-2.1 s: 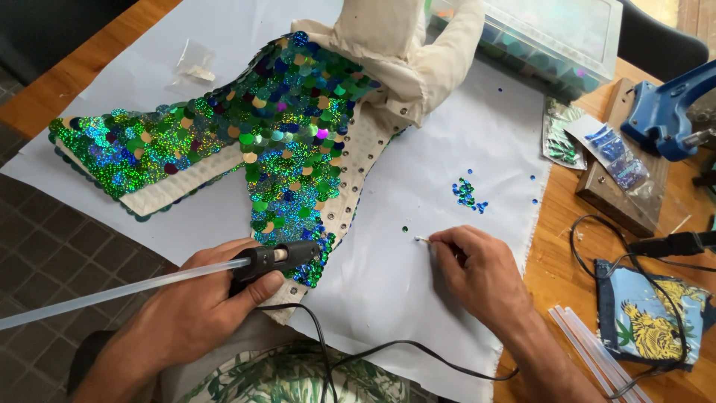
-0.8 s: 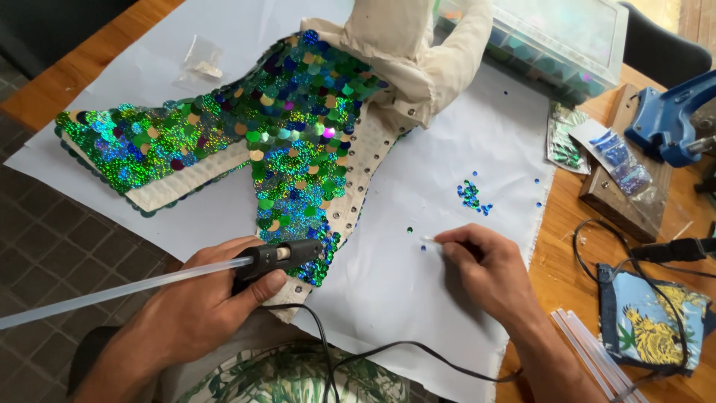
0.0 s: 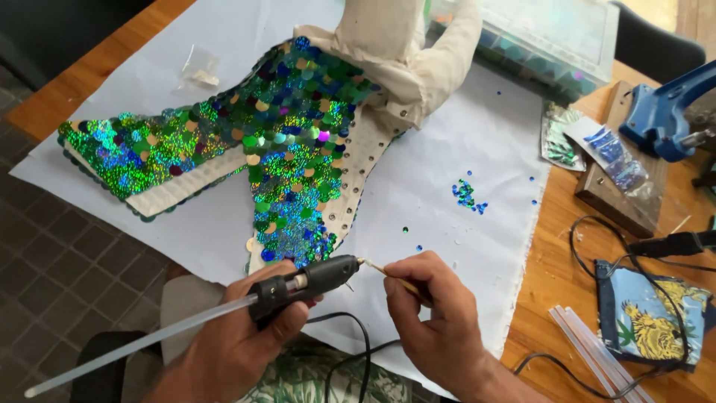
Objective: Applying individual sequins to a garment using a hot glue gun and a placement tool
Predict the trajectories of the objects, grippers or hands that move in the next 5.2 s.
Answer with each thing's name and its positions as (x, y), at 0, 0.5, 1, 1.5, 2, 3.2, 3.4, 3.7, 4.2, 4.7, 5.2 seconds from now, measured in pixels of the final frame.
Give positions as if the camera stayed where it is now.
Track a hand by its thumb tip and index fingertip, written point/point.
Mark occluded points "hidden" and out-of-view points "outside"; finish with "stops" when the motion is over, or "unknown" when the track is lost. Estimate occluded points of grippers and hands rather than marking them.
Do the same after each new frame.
black hot glue gun: (300, 285) (306, 292) (310, 288) (308, 289) (307, 288) (312, 287) (309, 285) (309, 287) stops
left hand: (302, 304)/(315, 311) (304, 310)/(318, 300) (308, 312)/(314, 285) (310, 309)/(320, 303) (306, 309)/(311, 282) (311, 309)/(319, 292) (306, 305)/(313, 281) (303, 310)/(308, 280) (306, 311)/(306, 277) (305, 315)/(311, 285) (302, 314)/(305, 278)

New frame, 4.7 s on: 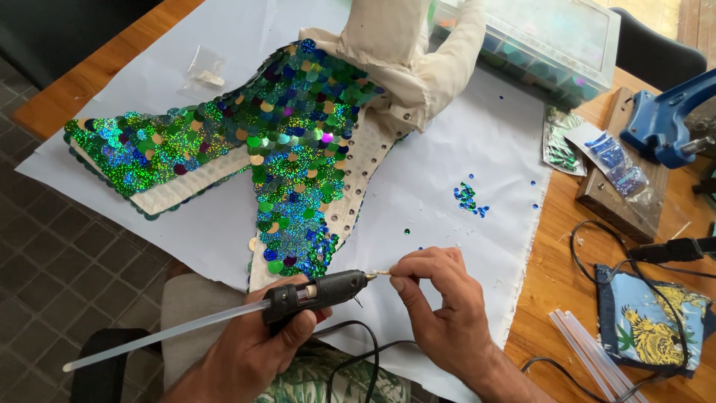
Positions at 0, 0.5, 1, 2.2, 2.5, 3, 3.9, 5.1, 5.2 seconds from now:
black hot glue gun: (314, 294) (312, 292) (314, 293) (293, 294) (225, 274) (244, 278) (288, 262) (300, 252) (300, 251)
thin wooden placement tool: (387, 273) (385, 279) (387, 280) (468, 235) (490, 223) (457, 242) (379, 236) stops
small blue sequin: (421, 249) (421, 249) (421, 249) (421, 249) (421, 249) (421, 249) (341, 251) stops
left hand: (306, 316)/(312, 287) (303, 315)/(306, 279) (304, 316)/(311, 285) (287, 319)/(286, 281) (223, 294)/(245, 259) (249, 291)/(269, 294) (294, 274)/(279, 289) (302, 263)/(294, 264) (304, 265)/(292, 269)
right hand: (395, 278)/(394, 275) (393, 283)/(393, 283) (395, 284)/(395, 283) (469, 242)/(471, 237) (467, 231)/(467, 208) (445, 242)/(438, 244) (363, 240)/(355, 238) stops

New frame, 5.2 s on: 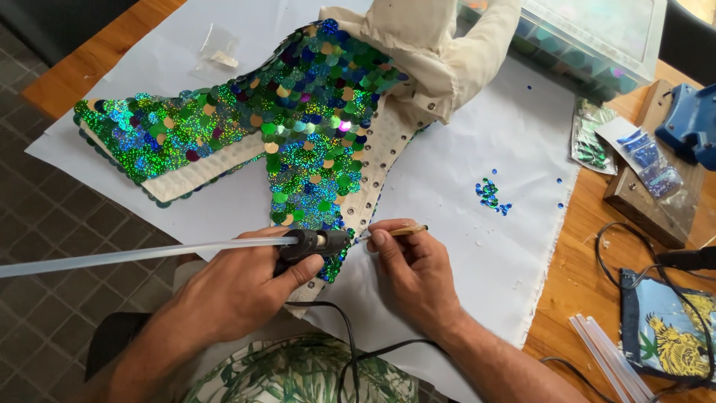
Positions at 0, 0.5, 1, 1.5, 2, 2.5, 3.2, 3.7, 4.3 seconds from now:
black hot glue gun: (314, 243) (316, 241) (319, 242) (292, 246) (273, 245) (313, 234) (324, 227) (323, 224) (314, 219)
thin wooden placement tool: (397, 232) (392, 234) (390, 235) (384, 238) (394, 235) (386, 239) (393, 237) stops
left hand: (319, 258)/(304, 260) (320, 257)/(311, 257) (325, 258)/(308, 258) (298, 261)/(288, 272) (274, 265)/(282, 262) (314, 249)/(332, 265) (326, 239)/(347, 248) (326, 235)/(351, 251) (314, 229)/(345, 250)

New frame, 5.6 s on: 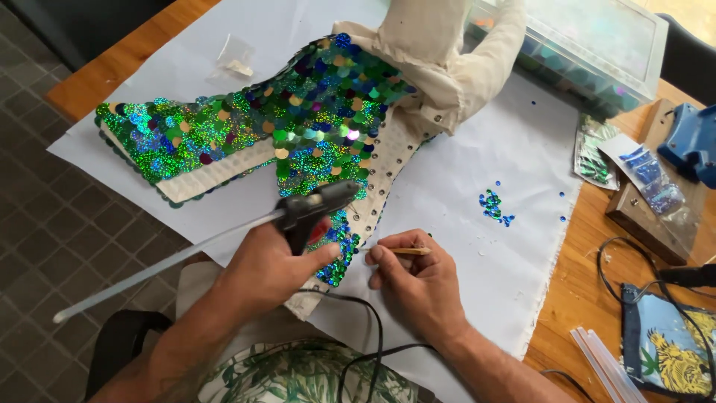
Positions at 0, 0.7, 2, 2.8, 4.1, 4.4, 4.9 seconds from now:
black hot glue gun: (314, 208) (347, 194) (229, 199) (240, 314) (274, 242) (296, 235) (327, 228)
thin wooden placement tool: (399, 251) (396, 251) (439, 245) (517, 219) (475, 238) (468, 238) (469, 237)
left hand: (336, 248)/(329, 230) (353, 242)/(336, 183) (260, 222)/(275, 219) (262, 313)/(280, 298) (280, 263)/(279, 267) (302, 248)/(292, 253) (333, 244)/(297, 243)
right hand: (376, 250)/(380, 251) (374, 249)/(376, 252) (431, 236)/(411, 215) (504, 224)/(513, 212) (465, 232)/(459, 240) (462, 233)/(454, 239) (461, 233)/(453, 237)

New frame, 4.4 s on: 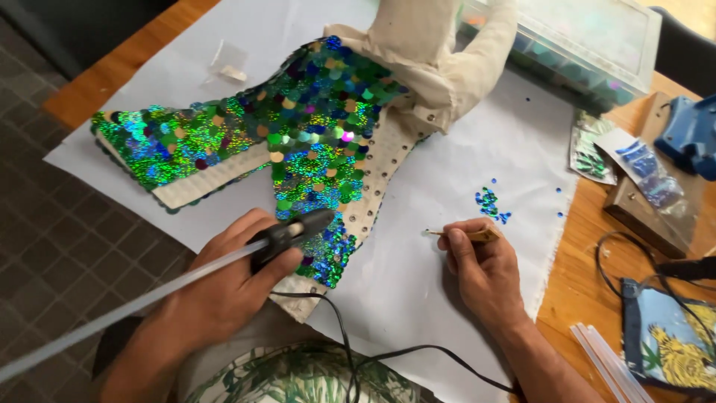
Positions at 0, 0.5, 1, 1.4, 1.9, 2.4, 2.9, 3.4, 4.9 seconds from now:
black hot glue gun: (290, 235) (321, 228) (321, 229) (315, 228) (264, 241) (252, 247) (257, 247) (251, 257) (315, 236)
thin wooden placement tool: (463, 235) (463, 234) (463, 233) (446, 238) (384, 230) (380, 232) (382, 232) (554, 185) (450, 225)
small green sequin: (425, 232) (427, 232) (427, 231) (406, 238) (350, 231) (345, 231) (347, 231) hidden hidden
left hand: (296, 248)/(287, 254) (327, 244)/(291, 243) (328, 242)/(292, 255) (321, 242)/(282, 253) (264, 260)/(277, 263) (251, 265)/(269, 268) (253, 265)/(273, 269) (250, 272)/(274, 272) (315, 252)/(281, 255)
right hand: (456, 230)/(449, 236) (455, 230)/(448, 235) (454, 229)/(448, 235) (436, 235)/(430, 240) (370, 231)/(364, 231) (367, 232)/(360, 233) (367, 233)/(359, 232) (548, 184)/(535, 177) (437, 223)/(433, 221)

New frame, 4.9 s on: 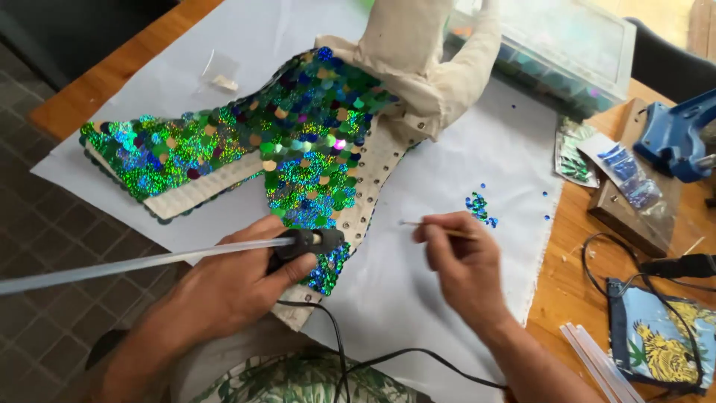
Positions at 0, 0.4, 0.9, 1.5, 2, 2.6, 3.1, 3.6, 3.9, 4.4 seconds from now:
black hot glue gun: (309, 243) (319, 237) (322, 238) (285, 244) (277, 251) (260, 257) (265, 257) (288, 244) (313, 240) (321, 237)
thin wooden placement tool: (442, 229) (412, 238) (399, 244) (380, 241) (387, 239) (534, 231) (520, 222) (523, 227) (435, 229) (401, 239)
small blue sequin: (403, 223) (374, 235) (364, 240) (344, 237) (342, 237) hidden hidden hidden hidden hidden
small green sequin: hidden hidden hidden hidden hidden hidden (489, 214) (433, 223) (394, 228) (364, 239)
left hand: (309, 259)/(276, 263) (326, 251)/(291, 259) (332, 253)/(297, 266) (286, 259)/(278, 266) (281, 265)/(265, 279) (259, 275)/(267, 277) (265, 274)/(279, 273) (289, 259)/(277, 254) (315, 256)/(293, 270) (325, 251)/(296, 267)
right hand: (429, 228)/(425, 226) (400, 238)/(395, 237) (387, 245)/(382, 242) (367, 243)/(358, 239) (376, 240)/(367, 238) (521, 222)/(512, 223) (505, 218)/(500, 215) (506, 218)/(498, 220) (423, 227)/(416, 228) (389, 238)/(381, 241)

